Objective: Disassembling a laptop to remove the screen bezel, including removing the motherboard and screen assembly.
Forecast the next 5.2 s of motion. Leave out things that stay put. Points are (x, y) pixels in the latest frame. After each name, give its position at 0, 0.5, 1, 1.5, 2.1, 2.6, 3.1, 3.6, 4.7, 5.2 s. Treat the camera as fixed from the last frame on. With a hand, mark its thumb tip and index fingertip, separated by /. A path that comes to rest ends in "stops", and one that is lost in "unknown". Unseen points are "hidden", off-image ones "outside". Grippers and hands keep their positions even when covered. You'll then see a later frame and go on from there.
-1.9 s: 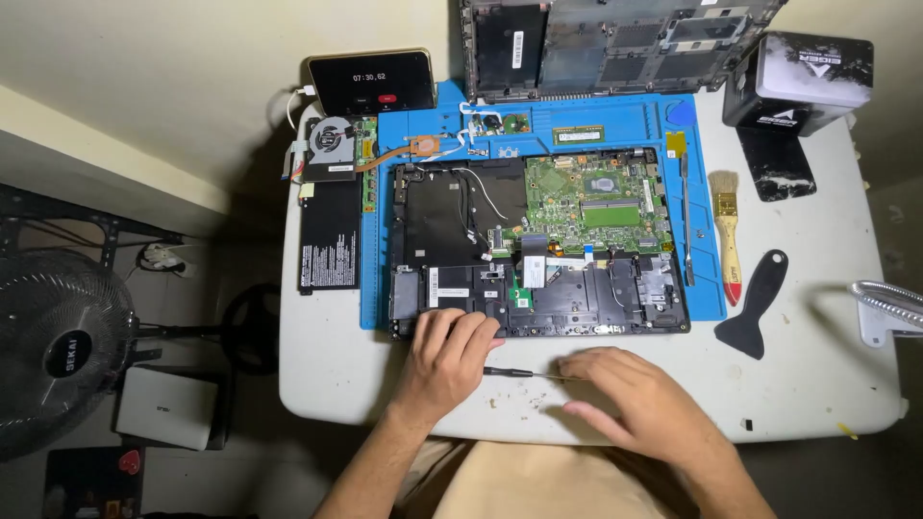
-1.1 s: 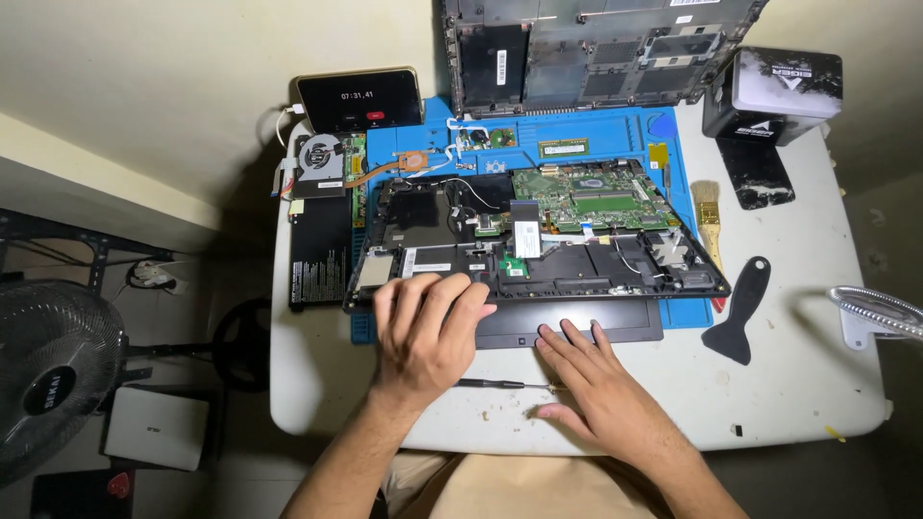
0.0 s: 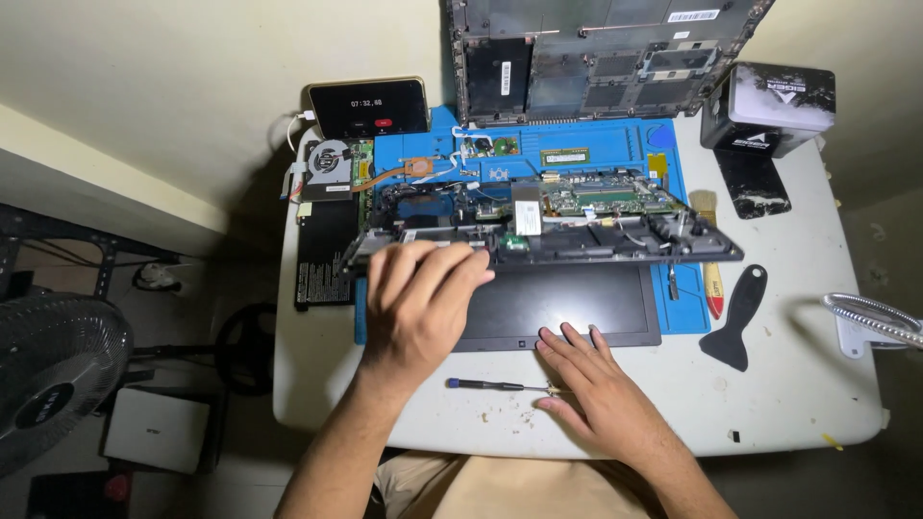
black laptop: (534, 238) (523, 261) stops
green motherboard: (594, 198) (579, 220) (579, 220) (579, 220) (581, 216) (580, 216) (583, 218) (586, 226) (479, 241) (294, 220)
left hand: (498, 266)/(483, 257) (486, 346)/(489, 347) (502, 356)/(493, 347) (494, 264)/(509, 246) (504, 274)/(501, 241) (507, 270)/(503, 240) (507, 274)/(502, 245) (513, 290)/(508, 255) (415, 329)/(425, 305) (335, 288)/(319, 275)
right hand: (537, 403)/(536, 345) (546, 461)/(525, 436) (615, 328)/(614, 298) (617, 270)/(623, 254) (666, 257)/(671, 254) (636, 278)/(660, 246) (636, 278)/(657, 244) (654, 275)/(669, 244) (604, 269)/(598, 230) (637, 254)/(649, 234)

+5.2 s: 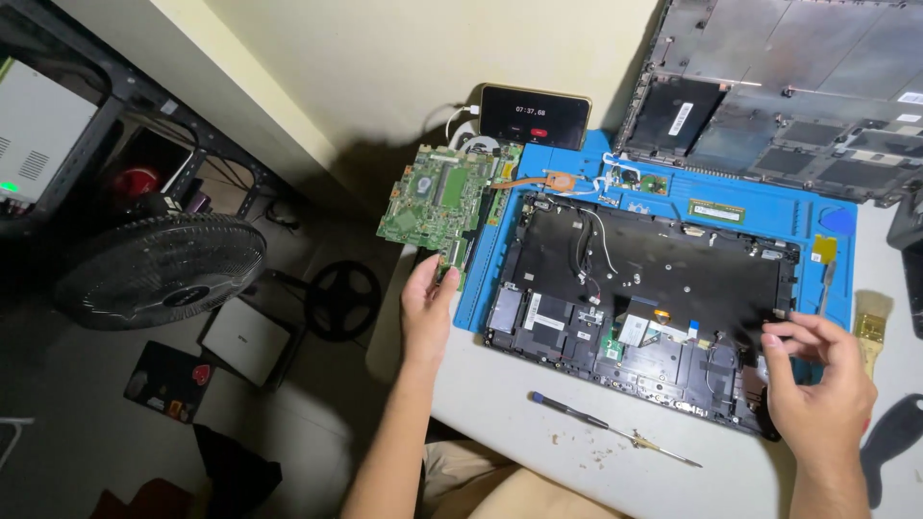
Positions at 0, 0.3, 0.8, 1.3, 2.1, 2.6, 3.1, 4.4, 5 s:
green motherboard: (437, 200) (447, 197) (432, 196) (465, 192) (460, 198) stops
left hand: (453, 271)/(439, 255) (461, 270)/(443, 253) (442, 267)/(430, 252) (466, 260)/(453, 246) (475, 276)/(445, 250) (470, 272)/(448, 254) (540, 316)/(538, 299) (536, 315)/(514, 279) (540, 317)/(512, 277)
right hand: (774, 336)/(796, 320) (776, 336)/(800, 320) (768, 336)/(795, 320) (762, 336)/(784, 318) (760, 338)/(781, 320) (759, 341)/(768, 327) (777, 343)/(805, 332) (771, 261)/(778, 244) (769, 250)/(774, 251)

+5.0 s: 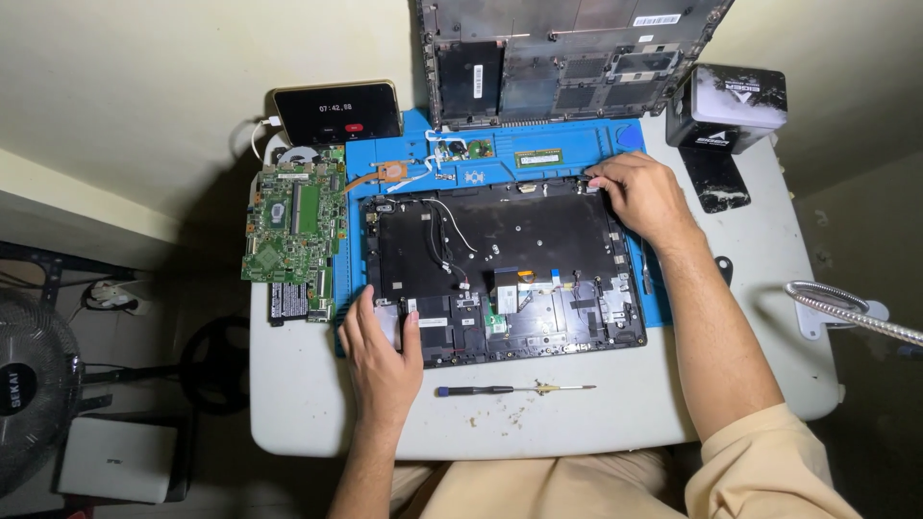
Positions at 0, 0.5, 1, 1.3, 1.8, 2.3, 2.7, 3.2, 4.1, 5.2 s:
black cable with white connector: (437, 242) (437, 242) (437, 242) (437, 242) (437, 242) (437, 242) (437, 242) (437, 242) hidden (441, 219)
right hand: (584, 178)/(589, 178) (593, 175)/(594, 171) (584, 175)/(594, 172) (583, 173)/(588, 171) (582, 171)/(583, 169) (573, 172)/(581, 161) (377, 203)/(379, 188) (369, 204)/(388, 202) (367, 174)/(388, 167) (430, 238)/(448, 225)

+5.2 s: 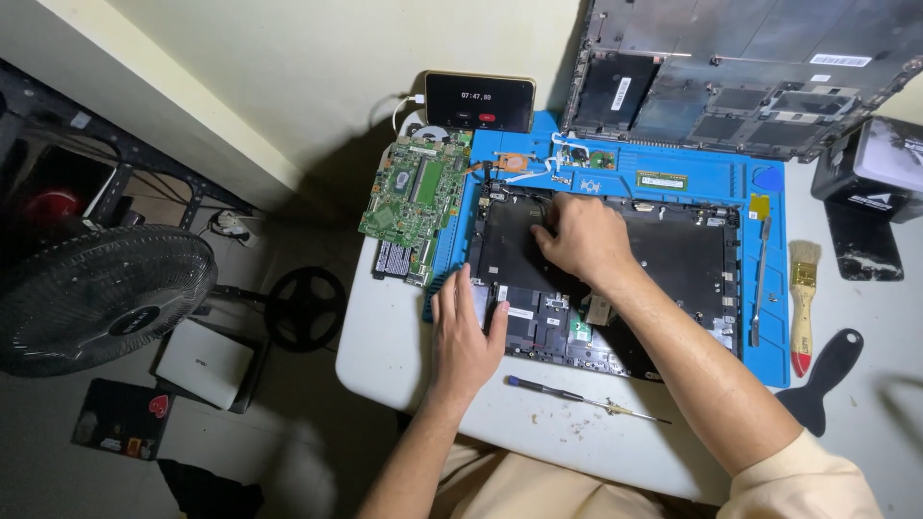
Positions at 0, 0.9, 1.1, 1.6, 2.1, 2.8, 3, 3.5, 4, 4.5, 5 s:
black cable with white connector: (549, 219) (533, 183) (529, 180) (520, 181) (525, 170) (586, 290) (610, 282) (623, 181) (644, 157) (641, 167) (650, 176)
left hand: (503, 303)/(467, 265) (503, 302)/(465, 264) (504, 303)/(466, 263) (504, 303)/(465, 264) (504, 302)/(466, 263) (556, 315)/(555, 286) (584, 298)/(596, 281) (623, 185)/(628, 179) (645, 166)/(652, 158) (628, 178)/(632, 173) (656, 218)/(658, 200)
right hand: (535, 234)/(555, 227) (543, 180)/(543, 179) (535, 179)/(537, 178) (525, 183)/(529, 184) (529, 161)/(529, 163) (588, 292)/(592, 290) (634, 285)/(638, 279) (818, 254)/(830, 260) (810, 255)/(829, 264) (795, 255)/(815, 262) (719, 268)/(732, 257)

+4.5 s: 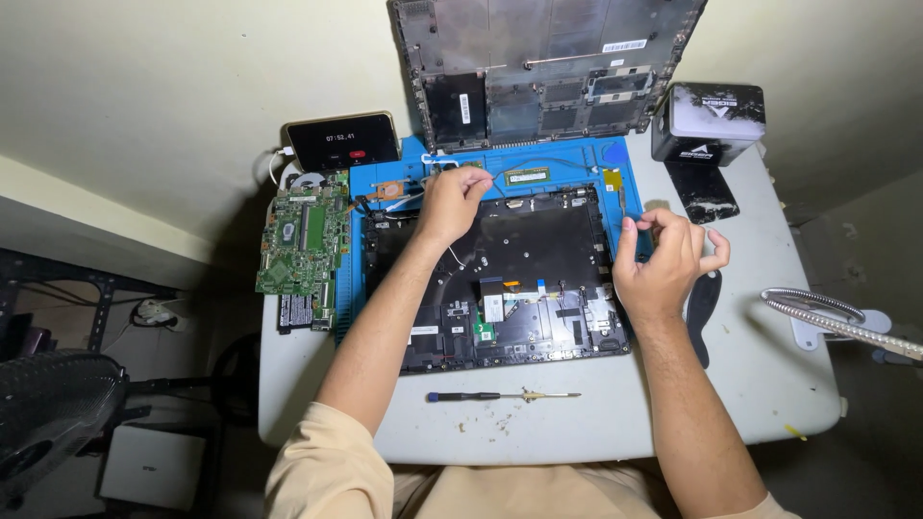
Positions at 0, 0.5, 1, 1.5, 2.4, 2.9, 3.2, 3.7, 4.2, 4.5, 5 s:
black cable with white connector: (511, 167) (517, 174) (537, 170) stops
thin white wire: (453, 255) (453, 255) (453, 255) (453, 255) (453, 255) (453, 255) (453, 255) (394, 221) (392, 206) stops
left hand: (490, 181)/(493, 176) (520, 212)/(518, 195) (526, 194)/(521, 197) (547, 204)/(540, 198) (571, 211)/(567, 209) (509, 213)/(517, 186) (375, 227)/(372, 215) (372, 230)/(371, 228) (378, 229)/(377, 229) stops
right hand: (629, 218)/(645, 220) (582, 244)/(589, 231) (569, 256)/(578, 234) (564, 257)/(565, 226) (562, 255)/(567, 233) (564, 256)/(562, 224) (559, 248)/(561, 228) (424, 225)/(435, 208) (425, 211)/(421, 208) (422, 219)/(422, 216) (411, 206)/(411, 209)

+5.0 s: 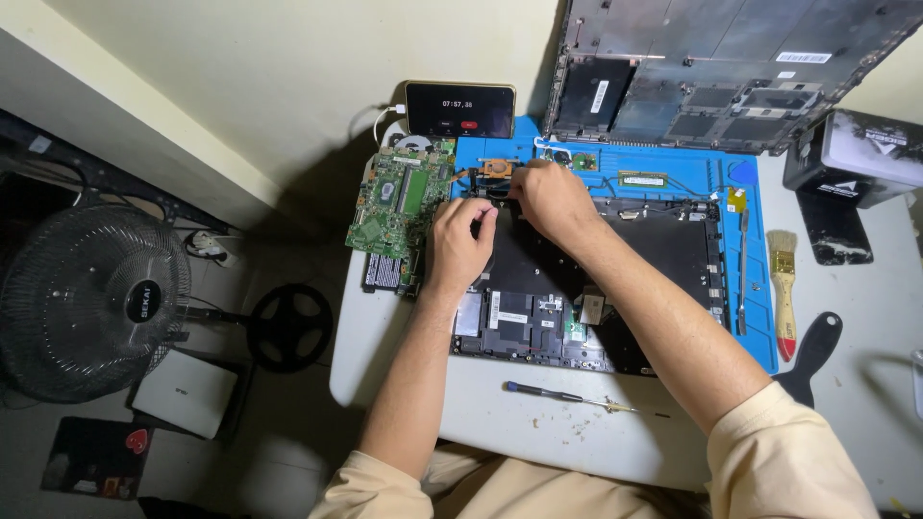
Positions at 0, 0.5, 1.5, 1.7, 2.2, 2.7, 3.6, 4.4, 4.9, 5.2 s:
black laptop: (588, 284) (588, 284) (588, 284) (588, 284) (588, 285) (602, 285) (609, 215) (607, 217) (606, 218) (594, 211)
thin white wire: (509, 182) (499, 181) (551, 209) (551, 209) (551, 209) (555, 207) hidden hidden hidden hidden
left hand: (494, 212)/(491, 213) (480, 204)/(479, 201) (493, 210)/(486, 212) (543, 369)/(535, 351) (542, 372)/(540, 365) (560, 321)/(565, 335) (617, 120)/(567, 108) (621, 124)/(576, 119) (612, 121)/(571, 117) (615, 97)/(579, 84)
right hand: (520, 190)/(520, 194) (509, 190)/(514, 189) (666, 205)/(673, 191) (678, 353)/(684, 341) (669, 380)/(675, 369) (695, 368)/(701, 363) (609, 384)/(625, 311) (605, 381)/(622, 310) (655, 308)/(671, 278) (736, 211)/(744, 209)

